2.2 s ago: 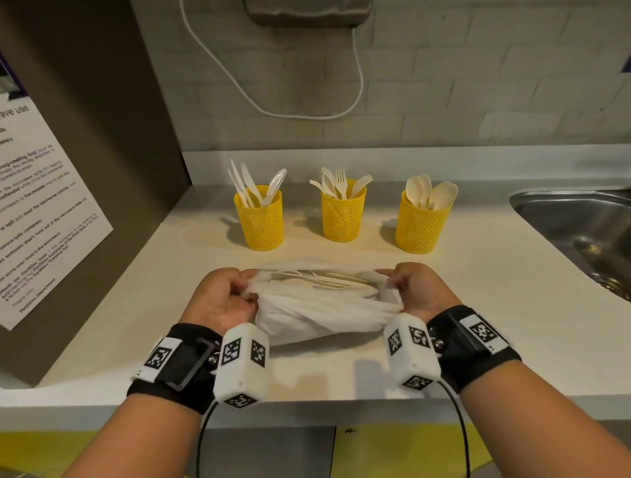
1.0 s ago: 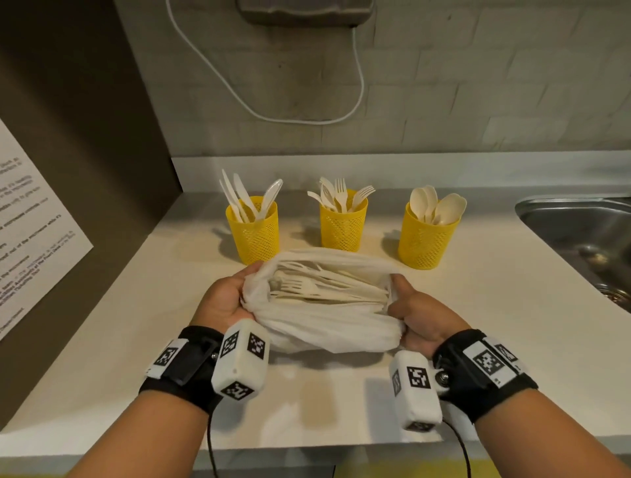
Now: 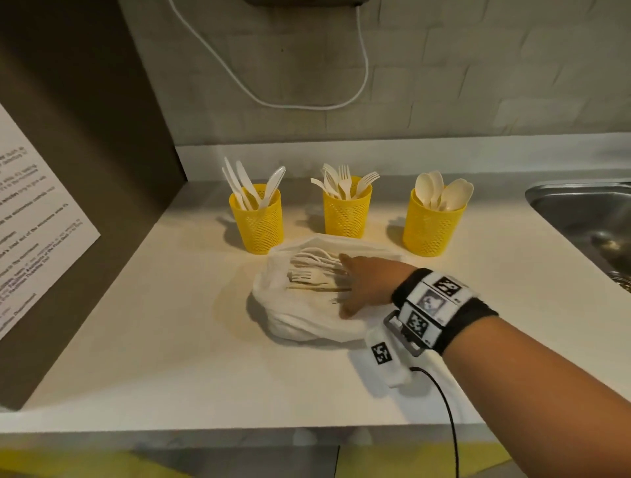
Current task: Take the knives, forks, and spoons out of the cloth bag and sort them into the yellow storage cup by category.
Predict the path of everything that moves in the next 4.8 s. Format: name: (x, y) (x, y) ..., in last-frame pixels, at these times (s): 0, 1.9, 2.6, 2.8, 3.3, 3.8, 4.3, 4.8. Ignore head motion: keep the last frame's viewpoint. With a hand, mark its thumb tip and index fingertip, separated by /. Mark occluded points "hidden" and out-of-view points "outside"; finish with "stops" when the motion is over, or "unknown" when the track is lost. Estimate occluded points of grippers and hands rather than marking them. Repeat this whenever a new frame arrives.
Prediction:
bunch of plastic knives and forks: hidden hidden (342, 229) (339, 235) (352, 231) (370, 221) (357, 222) (412, 228)
few white plastic knives: hidden hidden (304, 244) (306, 243) (277, 202) (249, 182) hidden hidden
few white plastic forks: hidden hidden hidden hidden hidden hidden (336, 222) (316, 154)

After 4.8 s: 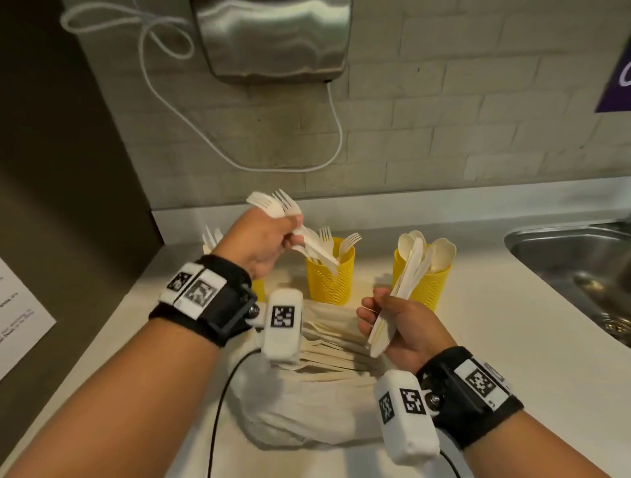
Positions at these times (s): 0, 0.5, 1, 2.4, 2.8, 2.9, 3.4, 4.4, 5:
bunch of plastic knives and forks: (399, 298) (391, 292) (345, 304) (423, 289) hidden hidden hidden hidden hidden
few white plastic forks: (294, 227) (327, 248) hidden hidden hidden hidden hidden hidden hidden
white plastic fork: hidden hidden (319, 295) (325, 250) hidden hidden hidden hidden hidden
left hand: (299, 217)/(301, 215) (341, 237)/(317, 225) (327, 286)/(331, 279) (325, 234)/(323, 216) unknown
right hand: (371, 296)/(373, 293) (364, 306)/(357, 289) (317, 314)/(310, 306) (405, 281)/(402, 274) unknown

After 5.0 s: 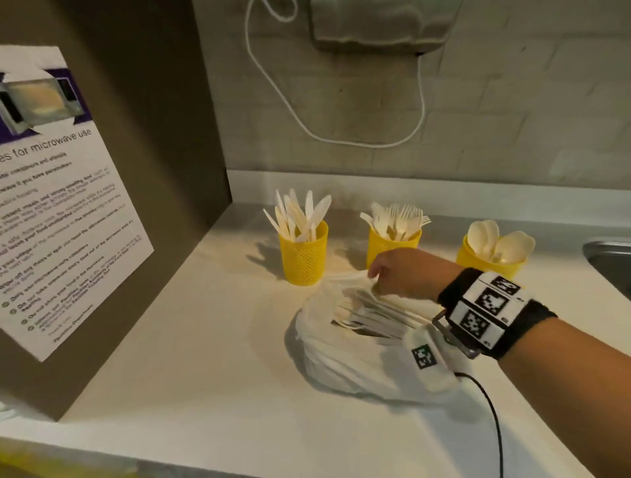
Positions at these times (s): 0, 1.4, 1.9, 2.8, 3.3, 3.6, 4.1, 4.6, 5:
bunch of mixed plastic cutlery: hidden hidden hidden (406, 279) (421, 280) (439, 271) (425, 279) (421, 281) (427, 293)
few cream plastic knives: hidden hidden hidden hidden (372, 264) (295, 159) (301, 218) hidden hidden

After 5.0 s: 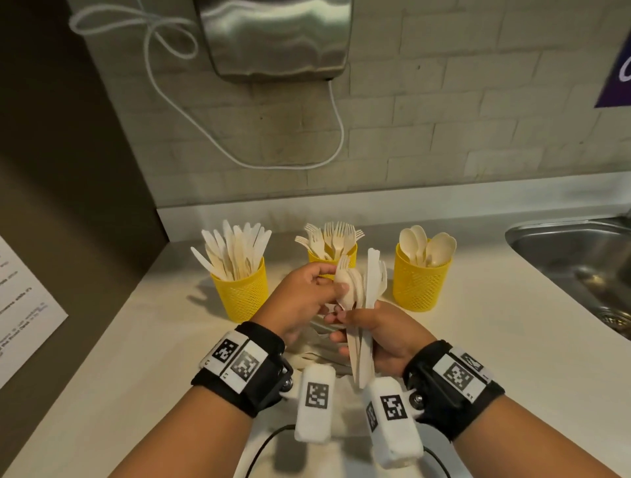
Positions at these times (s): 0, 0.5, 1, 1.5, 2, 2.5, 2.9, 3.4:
bunch of mixed plastic cutlery: (363, 310) (385, 311) (394, 305) (406, 308) (431, 305) (483, 319) (460, 315) (426, 297)
cream plastic fork: (345, 296) (298, 200) hidden hidden hidden hidden hidden hidden
few cream plastic spoons: hidden hidden hidden (377, 299) (403, 286) (421, 229) hidden hidden
white plastic fork: hidden hidden hidden hidden hidden (471, 314) (446, 311) (321, 197)
left hand: (346, 283)/(345, 270) (275, 168)/(285, 164) (378, 265)/(369, 233) (386, 271)/(390, 256) (409, 260)/(419, 253) (418, 205)/(429, 195) (414, 227)/(411, 193) (306, 176)/(307, 151)
right hand: (334, 319)/(328, 310) (358, 320)/(353, 312) (367, 306)/(364, 297) (373, 308)/(364, 299) (399, 309)/(383, 293) (461, 310)/(443, 293) (432, 301)/(416, 289) (396, 281)/(386, 277)

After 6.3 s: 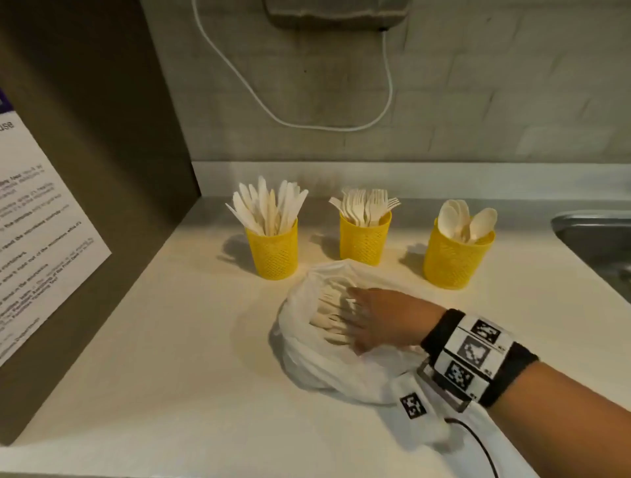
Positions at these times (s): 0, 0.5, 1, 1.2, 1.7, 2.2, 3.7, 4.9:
bunch of plastic spoons and forks: hidden hidden hidden hidden hidden hidden (524, 271) (389, 288)

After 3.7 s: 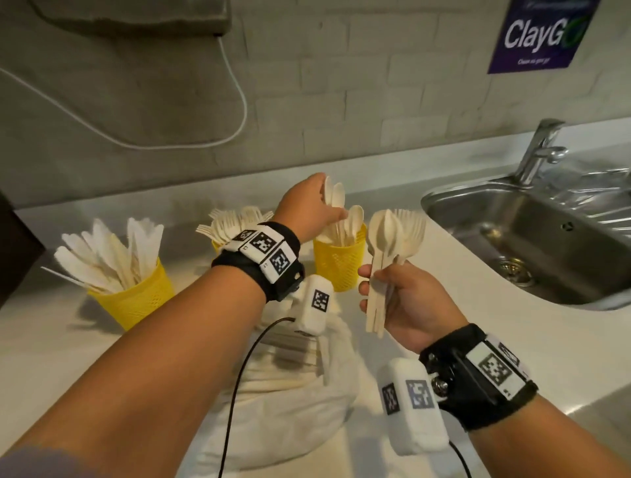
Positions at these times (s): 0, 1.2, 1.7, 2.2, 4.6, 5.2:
bunch of plastic spoons and forks: (387, 266) (264, 320) (322, 306) (392, 294) hidden hidden
white plastic spoon: hidden (241, 281) (243, 187) (343, 214) hidden hidden
left hand: (344, 209)/(327, 178) (235, 263)/(234, 252) (211, 152)/(214, 142) (338, 210)/(342, 198) unknown
right hand: (373, 275)/(365, 260) (246, 340)/(230, 317) (303, 328)/(302, 302) (377, 302)/(367, 285) unknown

